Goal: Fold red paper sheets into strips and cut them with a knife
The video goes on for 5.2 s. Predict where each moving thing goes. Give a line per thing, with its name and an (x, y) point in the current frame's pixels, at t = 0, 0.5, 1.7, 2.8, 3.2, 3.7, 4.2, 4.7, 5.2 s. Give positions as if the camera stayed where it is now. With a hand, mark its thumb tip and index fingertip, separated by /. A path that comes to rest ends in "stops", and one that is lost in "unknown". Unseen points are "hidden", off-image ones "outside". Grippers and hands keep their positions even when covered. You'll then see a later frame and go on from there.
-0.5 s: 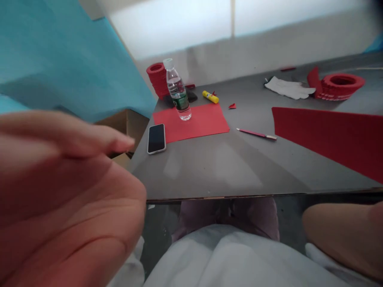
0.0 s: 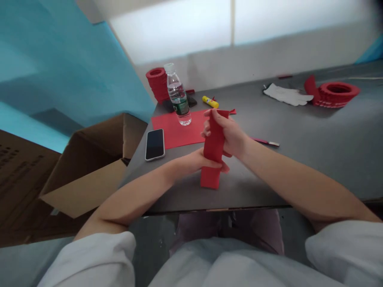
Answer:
folded red paper strip: (214, 149) (198, 130) (200, 127) (201, 128) (202, 132) (201, 130) (205, 131) (203, 126) (188, 132)
left hand: (225, 164)/(228, 156) (208, 143)/(210, 142) (213, 143)/(214, 147) (217, 146)/(211, 150) (216, 148)/(213, 150) (217, 150)/(212, 153) (213, 138)/(214, 146) (212, 130)/(212, 139) (177, 108)/(201, 121)
right hand: (213, 104)/(207, 113) (187, 119)/(181, 122) (192, 110)/(186, 116) (186, 128)/(181, 130) (187, 120)/(193, 129) (187, 117)/(189, 131) (197, 97)/(194, 110) (214, 93)/(211, 96) (192, 126)/(194, 133)

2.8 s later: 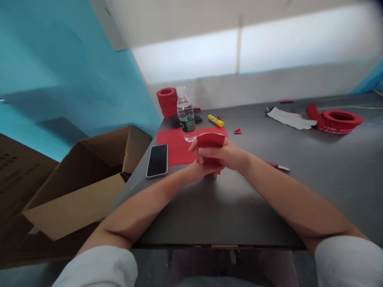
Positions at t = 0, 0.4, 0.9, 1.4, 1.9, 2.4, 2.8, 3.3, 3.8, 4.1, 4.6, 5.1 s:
folded red paper strip: (211, 150) (211, 154) (211, 152) (214, 154) (212, 147) (196, 152) (193, 155) (198, 165) (204, 162) (209, 147) (211, 141) (211, 159)
left hand: (226, 168)/(218, 172) (224, 171)/(221, 173) (226, 173)/(220, 176) (222, 161)/(223, 169) (221, 152)/(220, 160) (186, 128)/(209, 142) unknown
right hand: (197, 151)/(192, 152) (199, 143)/(204, 151) (199, 140)/(200, 154) (210, 121)/(205, 132) (225, 117)/(221, 119) (201, 147)/(202, 154) (197, 151)/(200, 157) (206, 147)/(212, 152) (208, 142)/(216, 146) (212, 135)/(217, 137) (216, 131)/(220, 137) (219, 159)/(216, 159)

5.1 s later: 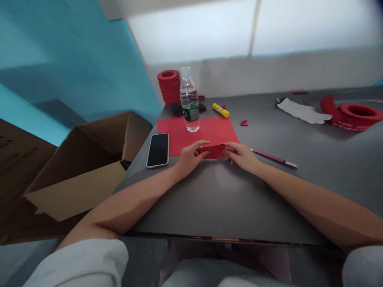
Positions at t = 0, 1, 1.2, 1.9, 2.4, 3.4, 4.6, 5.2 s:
left hand: (207, 152)/(208, 143) (211, 156)/(212, 147) (211, 156)/(211, 150) (213, 159)/(213, 149) (212, 159)/(212, 150) (212, 160)/(213, 149) (210, 156)/(212, 151) (211, 157)/(212, 148)

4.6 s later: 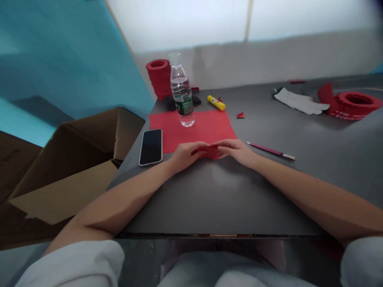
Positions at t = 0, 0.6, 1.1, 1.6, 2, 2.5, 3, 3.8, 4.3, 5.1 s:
right hand: (218, 151)/(211, 147) (217, 152)/(214, 150) (216, 151)/(217, 152) (215, 152)/(217, 153) (214, 154)/(214, 152) (215, 151)/(215, 152) (218, 149)/(216, 149) (219, 149)/(214, 149) stops

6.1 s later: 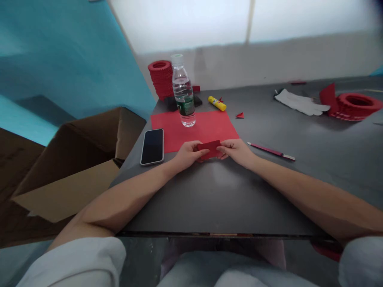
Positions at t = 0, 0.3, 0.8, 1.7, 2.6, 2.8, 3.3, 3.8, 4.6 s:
left hand: (211, 151)/(207, 150) (210, 150)/(205, 148) (210, 152)/(208, 150) (209, 151)/(208, 152) (207, 151)/(211, 149) (208, 154)/(211, 143) (208, 154)/(209, 141) (205, 148)/(205, 141) (207, 150)/(208, 145)
right hand: (216, 148)/(216, 152) (216, 151)/(212, 151) (218, 148)/(215, 150) (219, 145)/(215, 145) (217, 150)/(213, 144) (218, 150)/(216, 150) (216, 148)/(224, 146) (218, 146)/(220, 145) (215, 150)/(216, 147)

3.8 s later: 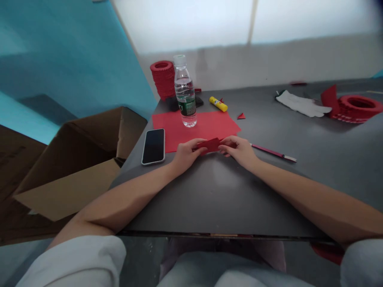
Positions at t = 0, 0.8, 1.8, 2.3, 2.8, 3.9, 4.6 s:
folded red paper strip: (210, 145) (211, 149) (213, 148) (213, 151) stops
left hand: (206, 149)/(206, 141) (208, 151)/(209, 145) (207, 152)/(212, 147) (206, 152)/(213, 149) (207, 151)/(209, 154) (207, 153)/(215, 146) (207, 152)/(214, 144)
right hand: (219, 147)/(221, 145) (216, 150)/(217, 148) (223, 149)/(215, 148) (223, 150)/(215, 150) (220, 149)/(215, 143) (221, 149)/(213, 145) (220, 148)/(218, 146)

